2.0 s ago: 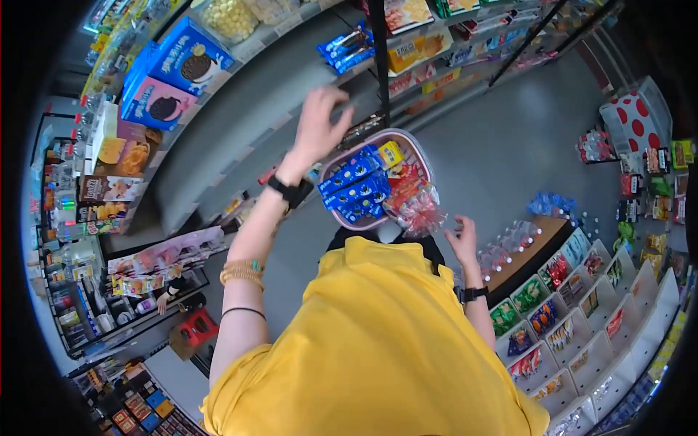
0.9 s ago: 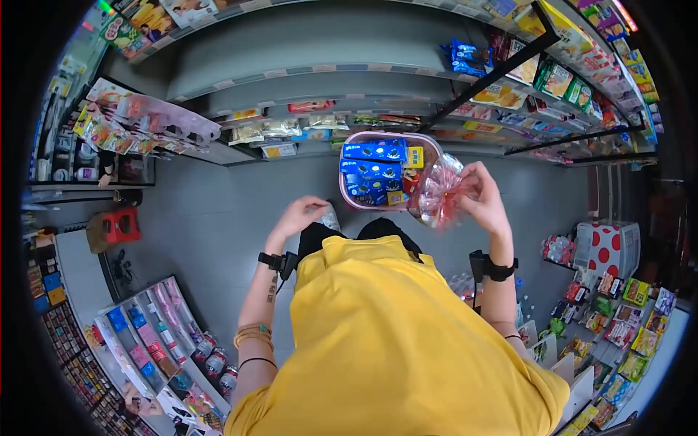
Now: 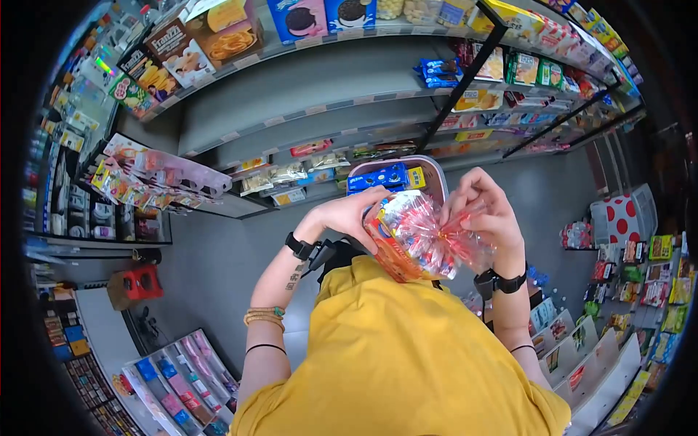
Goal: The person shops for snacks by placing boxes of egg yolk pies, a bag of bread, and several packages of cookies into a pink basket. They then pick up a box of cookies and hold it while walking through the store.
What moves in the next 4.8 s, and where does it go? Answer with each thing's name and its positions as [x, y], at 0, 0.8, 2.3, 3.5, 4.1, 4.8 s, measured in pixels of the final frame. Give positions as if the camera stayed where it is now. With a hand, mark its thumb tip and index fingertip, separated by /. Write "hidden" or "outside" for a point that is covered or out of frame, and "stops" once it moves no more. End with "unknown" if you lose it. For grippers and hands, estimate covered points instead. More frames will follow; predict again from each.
red and clear bag of bread: [412, 235] [384, 90] [388, 59] [390, 61] [391, 61] [390, 70]
left hand: [377, 253]/[399, 198] [377, 75]/[378, 83] [380, 58]/[373, 45] [383, 78]/[370, 40] [388, 77]/[371, 42] [361, 103]/[347, 91]
right hand: [466, 224]/[462, 193] [455, 276]/[449, 275] [432, 306]/[428, 308] [440, 292]/[436, 293] [444, 278]/[441, 279] [493, 168]/[486, 163]

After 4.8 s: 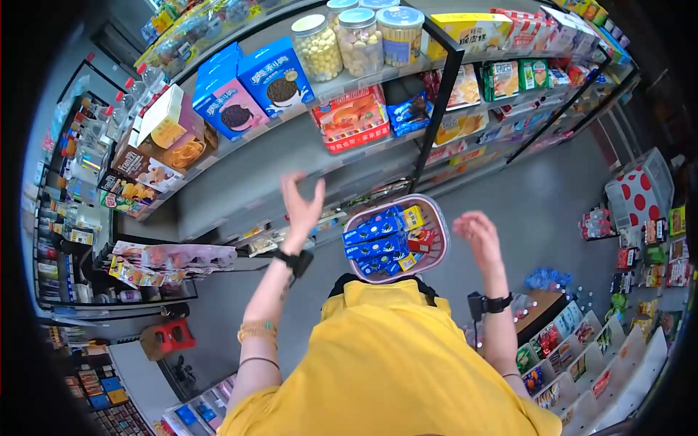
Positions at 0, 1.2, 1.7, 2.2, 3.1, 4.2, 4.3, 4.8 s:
left hand: [321, 184]/[304, 176] [342, 331]/[339, 334] [356, 358]/[354, 360] [356, 338]/[354, 340] [355, 340]/[354, 343] [361, 356]/[360, 358] [361, 357]/[360, 359] [332, 339]/[330, 340]
right hand: [472, 223]/[465, 217] [445, 201]/[432, 199] [429, 246]/[428, 237] [433, 249]/[433, 240] [423, 251]/[426, 243] [393, 250]/[379, 221] stops

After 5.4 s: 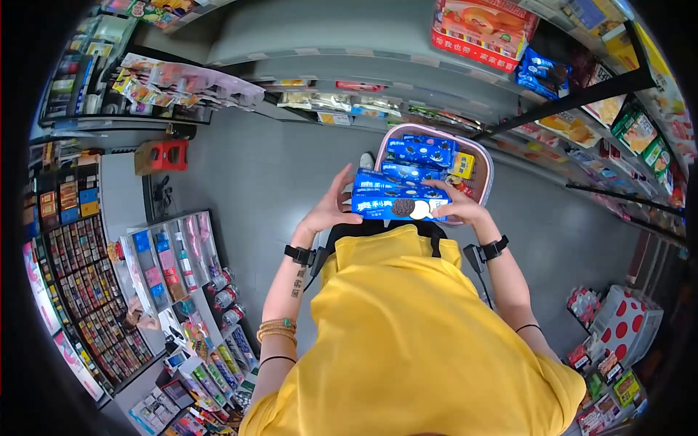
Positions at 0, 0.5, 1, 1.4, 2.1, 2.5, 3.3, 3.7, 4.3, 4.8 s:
pair of blue Oreo boxes: [400, 197] [391, 201] [388, 200] [388, 203] [395, 203] [420, 218] [428, 228] [425, 224] [428, 226] [430, 229]
left hand: [363, 220]/[353, 168] [356, 225]/[348, 181] [355, 231]/[336, 181] [359, 232]/[342, 184] [369, 222]/[360, 177] [398, 230]/[396, 189] [411, 244]/[410, 202] [401, 216]/[401, 200] [406, 220]/[406, 216] [410, 222]/[409, 214]
right hand: [433, 215]/[423, 185] [426, 221]/[417, 172] [422, 221]/[414, 170] [421, 227]/[419, 177] [433, 229]/[435, 182] [455, 249]/[462, 204] [459, 260]/[470, 220] [460, 259]/[473, 216] [462, 260]/[478, 221] [463, 261]/[480, 223]

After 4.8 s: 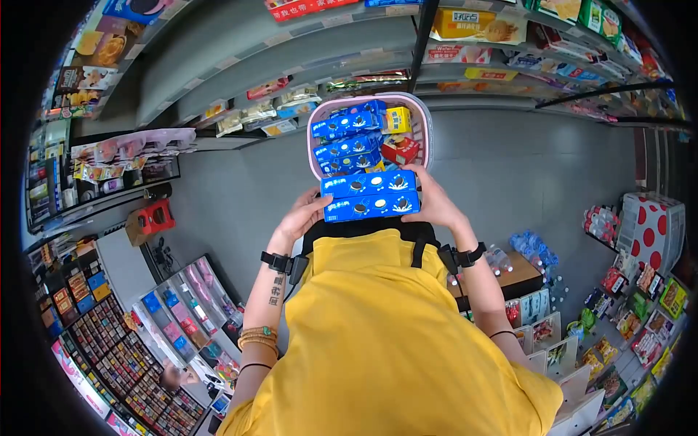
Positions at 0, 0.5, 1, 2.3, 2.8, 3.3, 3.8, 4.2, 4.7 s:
pair of blue Oreo boxes: [371, 196] [370, 200] [363, 200] [392, 201] [395, 194] [389, 188] [384, 174] [367, 164] [359, 144]
left hand: [329, 196]/[333, 188] [330, 199]/[336, 196] [324, 203]/[332, 199] [361, 222]/[365, 202] [363, 225]/[365, 189] [357, 215]/[359, 189] [346, 176]/[355, 168] [326, 170]/[338, 151] [328, 167]/[337, 142]
right hand: [406, 217]/[405, 168] [406, 219]/[405, 171] [400, 218]/[397, 170] [410, 239]/[417, 205] [414, 235]/[418, 208] [416, 218]/[418, 201] [426, 189]/[423, 178] [421, 169]/[415, 156] [408, 150]/[409, 136]

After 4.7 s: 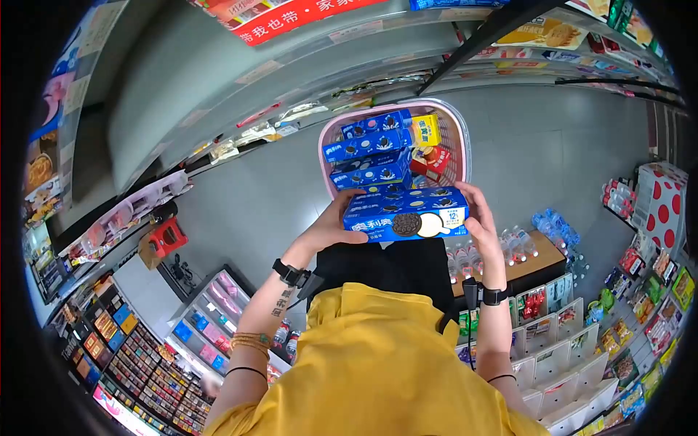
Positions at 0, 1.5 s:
pair of blue Oreo boxes: [406, 214] [389, 44]
left hand: [367, 240]/[367, 191] [356, 73]/[342, 49]
right hand: [468, 220]/[461, 184] [455, 227]/[458, 213]

